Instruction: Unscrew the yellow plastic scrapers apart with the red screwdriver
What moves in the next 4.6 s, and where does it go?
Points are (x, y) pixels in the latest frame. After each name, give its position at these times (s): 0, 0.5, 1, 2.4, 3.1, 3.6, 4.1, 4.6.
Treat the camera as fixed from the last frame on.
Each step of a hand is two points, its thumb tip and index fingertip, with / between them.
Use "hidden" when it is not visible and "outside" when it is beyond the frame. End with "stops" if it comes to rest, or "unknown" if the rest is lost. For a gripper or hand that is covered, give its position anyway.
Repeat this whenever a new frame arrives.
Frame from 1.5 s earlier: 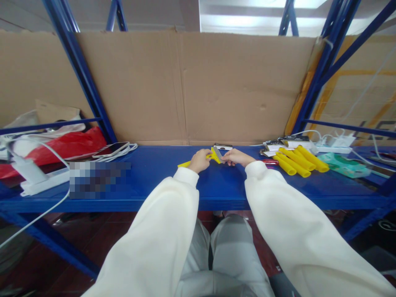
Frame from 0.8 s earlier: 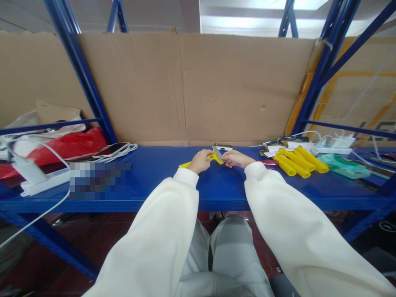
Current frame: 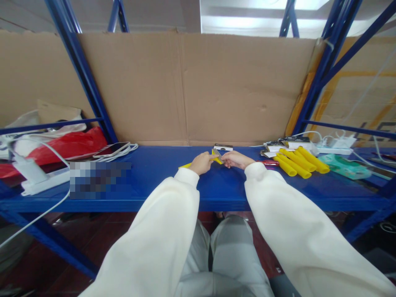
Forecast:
yellow scraper clamp plate: hidden hidden hidden (219, 156) (218, 156) (219, 155) (226, 147) (233, 143)
right hand: (217, 161)/(222, 160) (216, 159)/(220, 159) (216, 161)/(221, 162) (225, 157)/(223, 159) (223, 159)/(220, 159) (223, 155)/(222, 156) (230, 147)/(228, 148) (234, 138)/(232, 140)

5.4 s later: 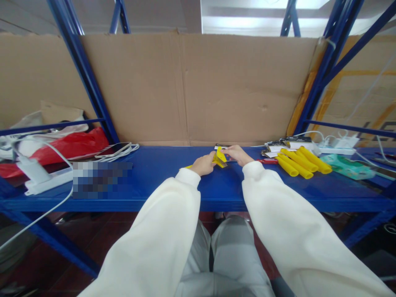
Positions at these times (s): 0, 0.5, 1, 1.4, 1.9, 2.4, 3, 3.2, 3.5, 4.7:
yellow scraper clamp plate: (222, 155) (221, 158) (221, 159) (221, 159) (223, 160) stops
left hand: (214, 163)/(216, 154) (215, 164)/(216, 154) (215, 164)/(216, 153) (215, 163)/(216, 152) (216, 162)/(220, 156) (217, 163)/(223, 157) (218, 166)/(223, 161) stops
right hand: (216, 150)/(221, 154) (218, 154)/(221, 157) (218, 155)/(220, 157) (217, 156)/(221, 154) (214, 155)/(220, 156) (218, 153)/(219, 153) (238, 152)/(233, 150) (238, 157)/(233, 153) (236, 156)/(232, 152) (232, 159)/(232, 160)

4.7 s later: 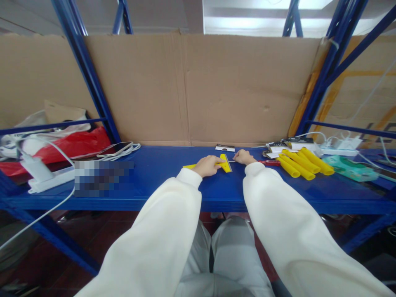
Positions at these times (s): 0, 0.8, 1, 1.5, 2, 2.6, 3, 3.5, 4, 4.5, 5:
yellow scraper clamp plate: (225, 163) (225, 164) (225, 164) (225, 164) (224, 163) (222, 160) (221, 161) (219, 158) (220, 158) (221, 160) (222, 160)
small metal screw: (234, 158) (222, 156) (222, 156) (222, 156) (221, 155) hidden hidden hidden hidden hidden hidden
left hand: (219, 166)/(224, 161) (219, 166)/(225, 162) (219, 166)/(225, 161) (219, 166)/(225, 161) (219, 165)/(225, 161) (217, 164)/(221, 157) (216, 165)/(219, 157) (212, 161)/(217, 156) (213, 162)/(217, 157) (216, 163)/(220, 159) (216, 163)/(221, 159)
right hand: (233, 159)/(233, 160) (220, 157)/(222, 158) (221, 157)/(222, 159) (221, 157)/(219, 158) (221, 156)/(219, 155) (218, 159)/(221, 156) (220, 160)/(221, 158) (238, 157)/(233, 154) (242, 157)/(236, 153) (240, 157)/(235, 152) (235, 156)/(232, 158)

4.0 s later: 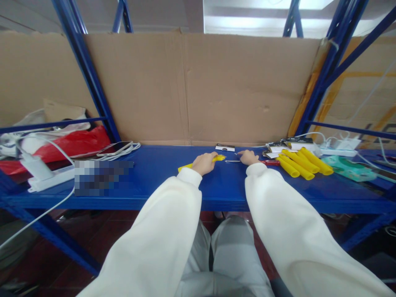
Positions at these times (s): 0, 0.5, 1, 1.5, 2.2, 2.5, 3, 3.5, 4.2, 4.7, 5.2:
yellow scraper clamp plate: (220, 158) (221, 159) (222, 160) (222, 160) (221, 160) (221, 160) (220, 160) (221, 160) (220, 157) (216, 149) (213, 149)
right hand: (242, 157)/(236, 153) (240, 156)/(234, 152) (235, 156)/(232, 158) (231, 155)/(229, 157) (230, 157)/(227, 159) (231, 156)/(227, 158) (231, 157)/(228, 160) (235, 159)/(229, 160) (235, 159)/(229, 159) (232, 159)/(228, 157) (219, 152)/(220, 150)

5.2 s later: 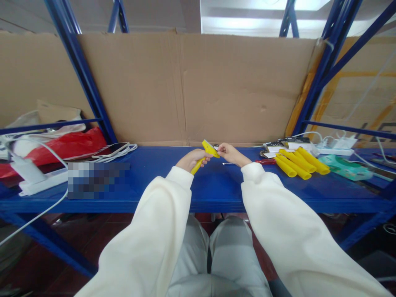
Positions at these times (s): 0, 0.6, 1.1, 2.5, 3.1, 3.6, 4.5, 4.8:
yellow plastic scraper handle: (202, 160) (202, 160) (202, 160) (201, 159) (199, 160) (196, 159) (194, 157) (194, 156)
yellow scraper clamp plate: (210, 149) (209, 149) (209, 148) (208, 147) (205, 153) (201, 152) stops
red screwdriver: (256, 162) (256, 162) (256, 162) (256, 162) (252, 162) (247, 161) (233, 160) (233, 160)
left hand: (211, 157)/(210, 155) (211, 157)/(211, 155) (211, 157)/(211, 155) (211, 156)/(209, 153) (204, 161)/(205, 160) (201, 160)/(202, 159) stops
right hand: (216, 153)/(217, 150) (216, 154)/(216, 152) (214, 153)/(217, 151) (212, 151)/(216, 153) (255, 158)/(250, 157) (253, 163)/(247, 163) (237, 163)/(235, 162) (237, 163)/(236, 162)

